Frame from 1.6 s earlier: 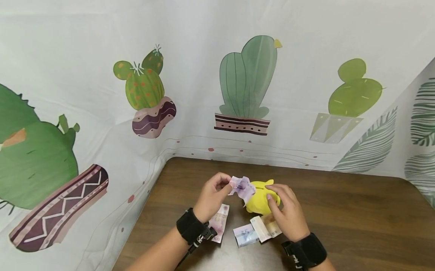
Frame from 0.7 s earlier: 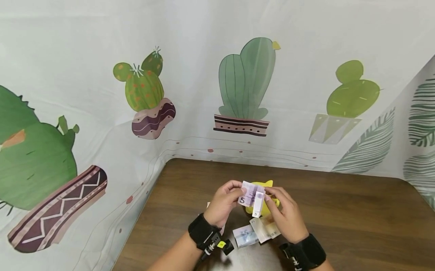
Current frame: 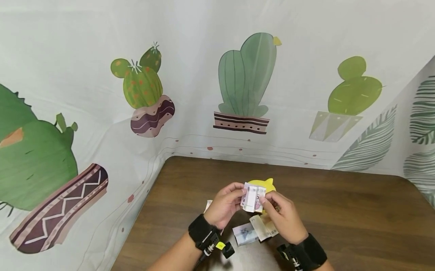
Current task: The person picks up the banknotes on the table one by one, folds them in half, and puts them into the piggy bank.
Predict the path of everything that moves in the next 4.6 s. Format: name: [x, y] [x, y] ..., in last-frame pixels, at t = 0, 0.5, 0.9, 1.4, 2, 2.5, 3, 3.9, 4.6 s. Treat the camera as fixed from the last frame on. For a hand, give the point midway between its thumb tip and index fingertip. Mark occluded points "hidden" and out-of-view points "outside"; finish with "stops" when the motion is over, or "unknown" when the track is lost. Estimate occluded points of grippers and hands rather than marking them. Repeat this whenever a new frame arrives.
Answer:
left hand: [243, 190] [249, 192] [249, 193] [248, 198] [245, 194] [249, 197] stops

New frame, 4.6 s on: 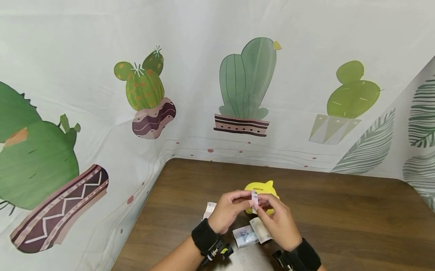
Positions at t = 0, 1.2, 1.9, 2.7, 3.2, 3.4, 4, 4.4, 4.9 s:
purple 5-yuan banknote: [255, 201] [252, 200] [259, 199] [262, 198] [269, 194] [270, 192] [270, 189] [268, 188] [266, 188]
right hand: [251, 203] [250, 203] [256, 200] [259, 198] [265, 193] [265, 192] [266, 189] stops

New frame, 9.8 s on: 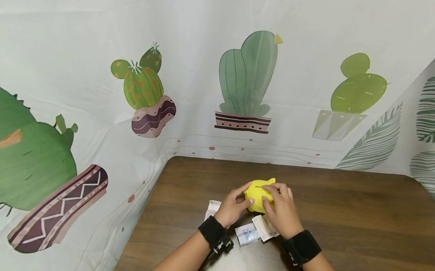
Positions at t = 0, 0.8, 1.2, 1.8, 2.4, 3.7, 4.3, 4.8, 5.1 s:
pink 100-yuan banknote: [213, 209] [213, 209] [213, 209] [213, 209] [213, 209] [218, 232] [223, 221] [231, 218] [243, 215]
left hand: [249, 190] [247, 189] [241, 185] [232, 185] [224, 196] [211, 206] [212, 193] [217, 188] [223, 185]

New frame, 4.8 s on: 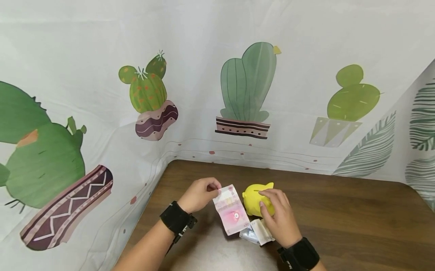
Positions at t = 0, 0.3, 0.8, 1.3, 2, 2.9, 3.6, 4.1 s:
pink 100-yuan banknote: [231, 210] [242, 207] [254, 195] [261, 189] [258, 186] [257, 188] [264, 195] [264, 196]
left hand: [217, 190] [223, 188] [231, 182] [235, 181] [235, 182] [241, 188] [250, 195] [254, 196]
right hand: [257, 198] [259, 196] [270, 190] [279, 187] [270, 189] [261, 194] stops

